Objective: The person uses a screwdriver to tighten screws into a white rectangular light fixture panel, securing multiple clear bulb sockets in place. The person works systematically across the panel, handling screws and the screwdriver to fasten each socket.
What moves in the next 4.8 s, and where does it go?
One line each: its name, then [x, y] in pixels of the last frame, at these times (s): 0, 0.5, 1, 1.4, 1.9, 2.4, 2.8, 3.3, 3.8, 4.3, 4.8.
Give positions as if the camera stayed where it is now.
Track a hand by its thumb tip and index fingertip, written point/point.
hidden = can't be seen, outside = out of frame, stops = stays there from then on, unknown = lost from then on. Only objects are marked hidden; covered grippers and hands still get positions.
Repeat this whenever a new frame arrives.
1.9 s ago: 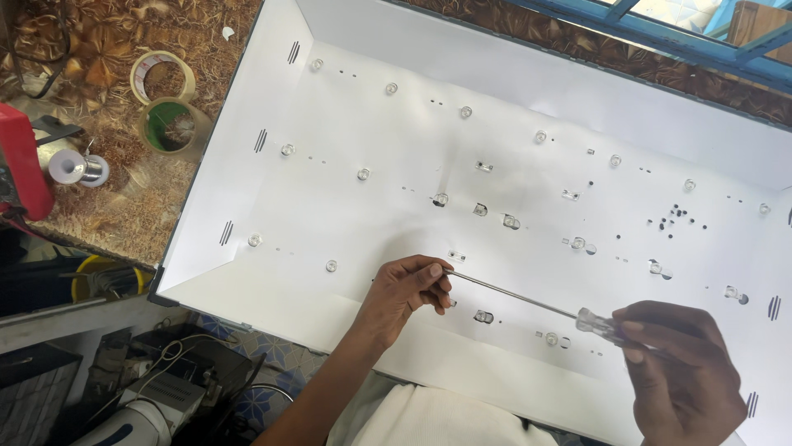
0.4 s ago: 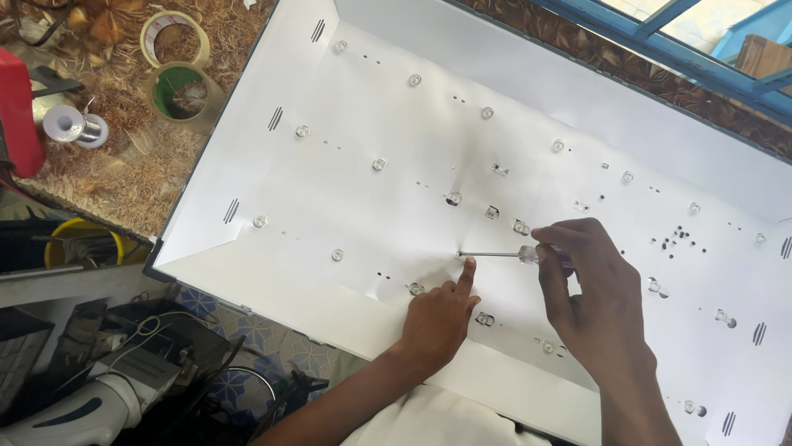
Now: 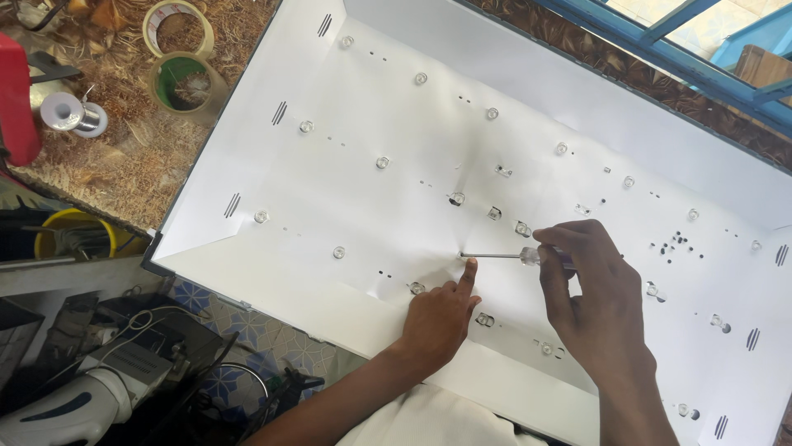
screwdriver with clear purple handle: [523, 256] [502, 272] [501, 276] [495, 271] [493, 272] [489, 274] [494, 268] [499, 281] [705, 395] outside outside
left hand: [476, 300]/[471, 263] [470, 298]/[470, 263] [449, 310]/[471, 261] [446, 313]/[468, 265] [450, 314]/[470, 265] [453, 312]/[471, 263] [451, 311]/[472, 263] [452, 305]/[470, 267] [452, 264]/[458, 249] [468, 262]/[474, 267] [513, 268]/[502, 249]
right hand: [551, 252]/[543, 238] [508, 290]/[510, 250] [544, 311]/[481, 262] [499, 281]/[530, 284] [503, 289]/[531, 286] [492, 295]/[508, 275] [538, 304]/[520, 287] [485, 287]/[509, 277] [755, 420]/[768, 426] outside outside

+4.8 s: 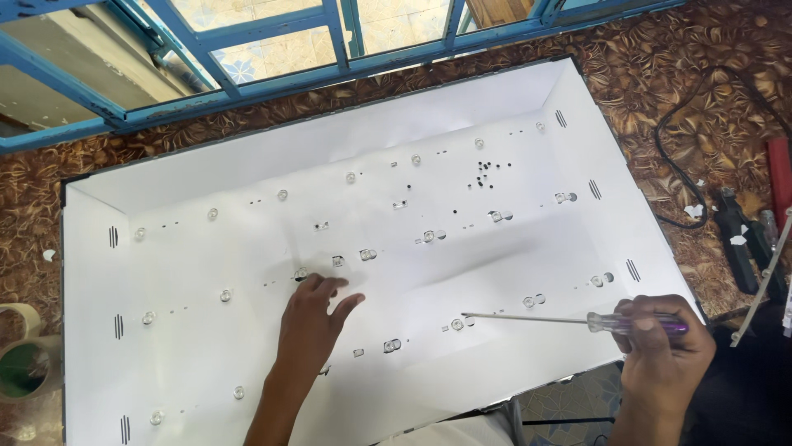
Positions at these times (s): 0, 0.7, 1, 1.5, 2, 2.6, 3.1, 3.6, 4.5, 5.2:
screwdriver with clear purple handle: [587, 322] [676, 394] [675, 392] [615, 376] [466, 355] [458, 360] [472, 358] [467, 360] [566, 341] [661, 361]
left hand: [359, 298]/[348, 288] [385, 199]/[393, 207] [395, 199]/[396, 207] [396, 205]/[403, 203] [152, 208]/[172, 200] [316, 303]/[313, 291] [300, 303]/[275, 277] [292, 283]/[280, 267] [460, 181]/[464, 188] [510, 302]/[516, 299]
right hand: [637, 312]/[632, 310] [756, 348]/[706, 369] [729, 335]/[697, 361] [580, 313]/[602, 350] [437, 359]/[470, 369] [429, 367]/[467, 371] [444, 363]/[476, 374] [436, 364]/[475, 373] [535, 332]/[542, 355] [769, 376]/[741, 375]

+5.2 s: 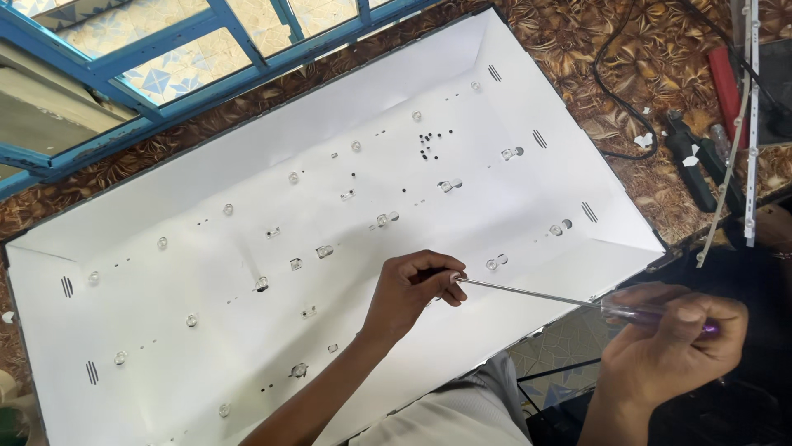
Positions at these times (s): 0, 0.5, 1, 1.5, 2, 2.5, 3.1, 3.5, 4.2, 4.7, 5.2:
screwdriver with clear purple handle: [599, 306] [594, 316] [570, 325] [540, 331] [539, 327] [536, 328] [531, 331] [522, 330] [512, 323] [509, 317] [502, 314]
small black screw: [460, 278] [456, 287] [439, 307] [417, 328] [415, 321] [416, 317] [413, 320] [406, 325] [392, 319] stops
left hand: [456, 275]/[462, 271] [449, 289]/[455, 285] [430, 313]/[436, 301] [416, 324]/[421, 313] [412, 326]/[418, 314] [409, 324]/[415, 311] [407, 325]/[411, 316] [400, 327]/[408, 320] [334, 319]/[339, 300] [364, 351]/[367, 344] [369, 347]/[371, 339]
right hand: [692, 303]/[677, 304] [685, 305]/[675, 312] [645, 319]/[642, 316] [608, 323]/[607, 316] [605, 317]/[605, 314] [602, 323]/[604, 315] [592, 332]/[598, 322] [577, 330]/[586, 322] [567, 322]/[575, 313] [562, 297]/[568, 301] [555, 279]/[553, 299]

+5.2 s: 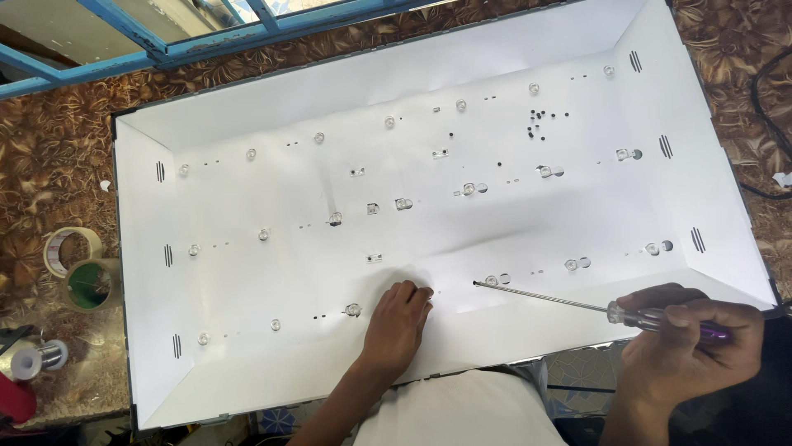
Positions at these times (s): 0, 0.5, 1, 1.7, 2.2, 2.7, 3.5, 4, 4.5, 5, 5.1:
screwdriver with clear purple handle: [608, 311] [595, 283] [483, 90] [426, 74] [397, 84] [400, 98] [394, 92] [402, 86] [398, 88] [397, 85] [403, 75]
small black screw: [475, 282] [465, 264] [409, 121] [387, 111] stops
right hand: [692, 291]/[677, 312] [670, 256]/[664, 275] [501, 45]/[520, 57] [417, 42]/[440, 49] [379, 60]/[394, 57] [396, 84]/[415, 78] [380, 68]/[396, 65] [391, 60]/[416, 60] [398, 90]/[390, 54] [441, 76]/[381, 74] [417, 56]/[413, 59]

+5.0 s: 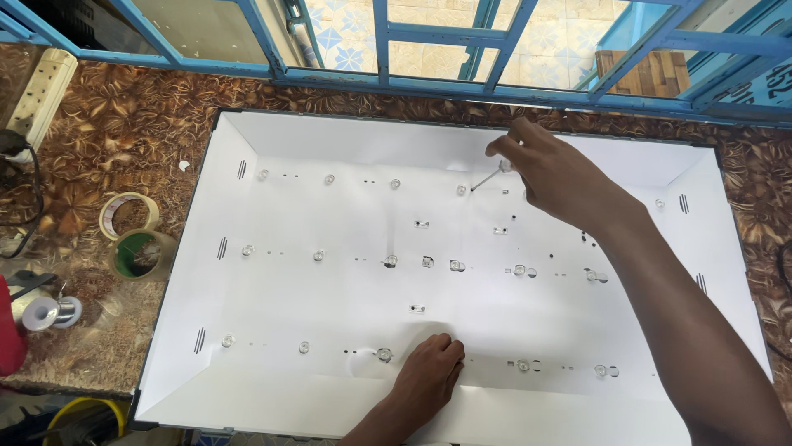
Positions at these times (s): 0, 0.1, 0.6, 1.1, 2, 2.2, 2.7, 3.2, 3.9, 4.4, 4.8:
screwdriver with clear purple handle: [500, 170] [507, 163] [563, 184] [584, 212] [533, 321] [534, 329] [546, 341] [557, 345] [555, 345] [662, 248] [642, 195]
small black screw: [514, 216] [514, 216] [514, 216] [515, 216] [415, 278] [420, 284] [421, 291] [428, 298] [436, 302] [534, 212] [566, 195]
left hand: [457, 365]/[455, 366] [457, 364]/[454, 368] [458, 363]/[455, 366] [463, 362]/[458, 363] [400, 288]/[415, 283] [409, 291]/[421, 283] [419, 298]/[418, 292] [423, 306]/[426, 301] [431, 309]/[438, 304] [449, 317]/[448, 294] [452, 318]/[454, 306]
right hand: [540, 175]/[490, 157] [523, 152]/[521, 154] [594, 181]/[598, 173] [613, 206]/[611, 205] [584, 339]/[583, 325] [583, 349]/[584, 333] [597, 362]/[599, 345] [613, 365]/[616, 347] [606, 361]/[609, 346] [721, 253]/[734, 256] [673, 189]/[680, 186]

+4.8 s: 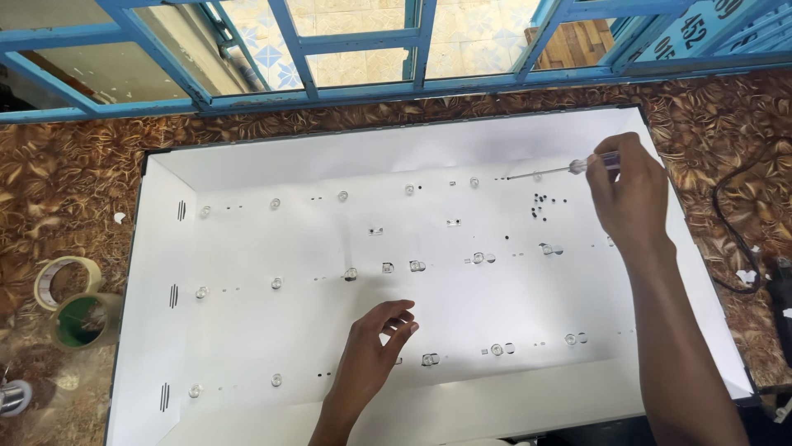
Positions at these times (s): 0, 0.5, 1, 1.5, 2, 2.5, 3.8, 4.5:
screwdriver with clear purple handle: [570, 168] [559, 162] [568, 155] [630, 181] [628, 182] [581, 158] [533, 156] [540, 146]
small black screw: [509, 178] [503, 178] [511, 170] [547, 172] [547, 167] [520, 159] [512, 163] [512, 165]
left hand: [412, 322]/[414, 309] [411, 323]/[414, 310] [417, 324]/[421, 312] [479, 244]/[484, 235] [468, 189]/[495, 178] [474, 193]/[497, 181] stops
right hand: [596, 158]/[602, 154] [578, 153]/[584, 151] [589, 148]/[591, 143] [670, 181]/[671, 177] [666, 182]/[663, 183] [605, 151]/[605, 149] [544, 158]/[544, 157] [554, 141]/[550, 141]

